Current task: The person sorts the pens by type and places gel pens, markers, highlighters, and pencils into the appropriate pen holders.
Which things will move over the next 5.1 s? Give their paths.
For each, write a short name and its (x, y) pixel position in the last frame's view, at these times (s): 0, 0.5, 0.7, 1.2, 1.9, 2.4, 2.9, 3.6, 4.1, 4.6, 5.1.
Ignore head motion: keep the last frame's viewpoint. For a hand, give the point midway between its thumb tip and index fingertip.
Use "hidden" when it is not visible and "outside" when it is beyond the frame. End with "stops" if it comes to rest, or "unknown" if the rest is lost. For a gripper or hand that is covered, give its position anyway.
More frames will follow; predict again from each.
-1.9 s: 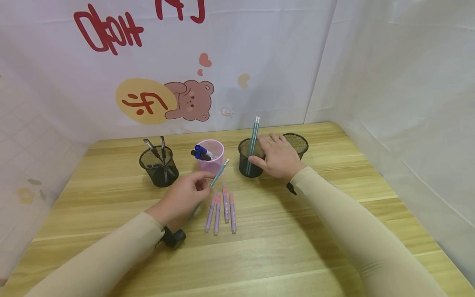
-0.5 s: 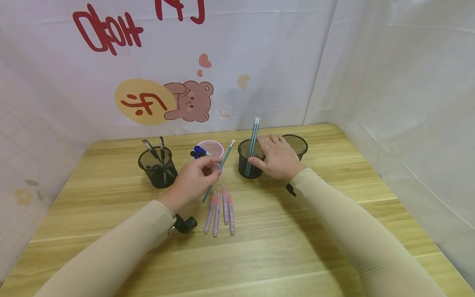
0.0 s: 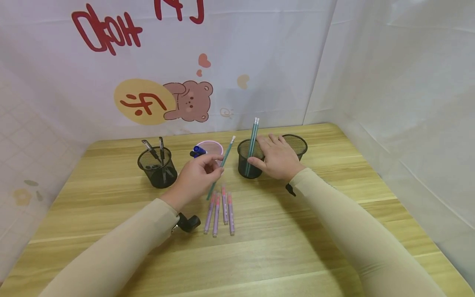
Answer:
teal pencil with white eraser: (222, 167) (229, 161) (234, 158) (244, 136) (248, 124) (249, 138) (250, 147) stops
left hand: (224, 164) (232, 158) (237, 153) (246, 132) (250, 120) (251, 130) (249, 131) (246, 141) (225, 162) (212, 179) (201, 190)

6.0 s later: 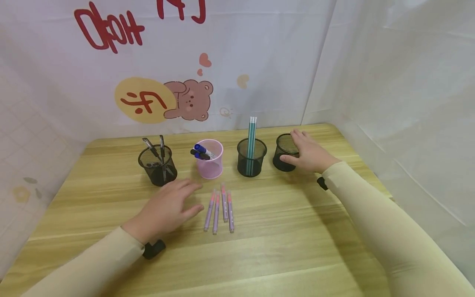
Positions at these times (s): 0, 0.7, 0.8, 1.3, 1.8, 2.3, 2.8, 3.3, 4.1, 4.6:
purple and pink highlighter: (209, 211) (209, 211) (209, 211) (208, 211) (203, 205) (200, 204) (207, 188) (224, 172) (264, 138) (279, 130)
left hand: (202, 197) (208, 205) (208, 206) (209, 207) (203, 206) (201, 204) (208, 190) (227, 174) (266, 138) (283, 129)

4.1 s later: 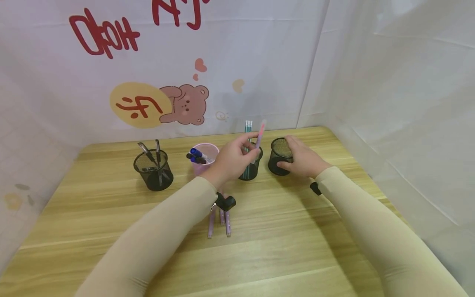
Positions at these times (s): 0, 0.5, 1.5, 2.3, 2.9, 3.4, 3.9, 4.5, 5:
purple and pink highlighter: (259, 141) (274, 133) (284, 137) (283, 151) stops
left hand: (262, 142) (278, 132) (286, 137) (285, 139) (287, 140) (274, 157) (227, 192) (212, 218) (212, 221)

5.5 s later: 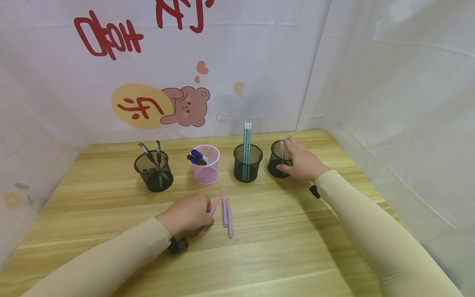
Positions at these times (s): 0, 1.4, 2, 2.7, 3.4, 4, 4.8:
purple and pink highlighter: (210, 217) (220, 189) (240, 171) (259, 146) (275, 135) (280, 134) (281, 142)
left hand: (209, 222) (222, 192) (241, 176) (263, 148) (278, 136) (282, 135) (283, 138)

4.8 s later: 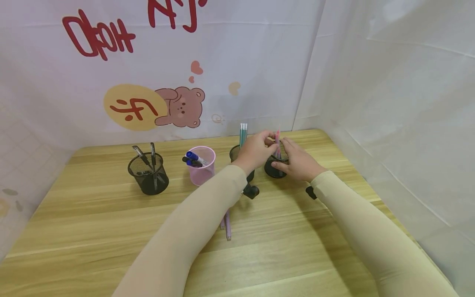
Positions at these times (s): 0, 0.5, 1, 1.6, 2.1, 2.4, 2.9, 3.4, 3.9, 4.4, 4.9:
purple and pink highlighter: (223, 224) (223, 224) (223, 224) (223, 224) (223, 224) (217, 211) (214, 201) (218, 193) (224, 183) (229, 176) (233, 172)
left hand: (280, 142) (280, 141) (267, 156) (223, 194) (220, 207) (218, 206) (216, 203) (222, 193) (227, 184) (232, 178) (238, 173)

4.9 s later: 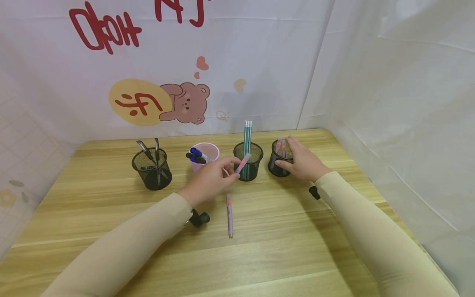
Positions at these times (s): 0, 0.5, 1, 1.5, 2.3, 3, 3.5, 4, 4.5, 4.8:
purple and pink highlighter: (239, 169) (247, 160) (260, 148) (273, 140) (285, 139) hidden hidden hidden hidden hidden
left hand: (241, 171) (250, 162) (265, 148) (279, 137) (292, 135) (292, 138) (291, 143) (267, 171) (234, 198) (229, 210)

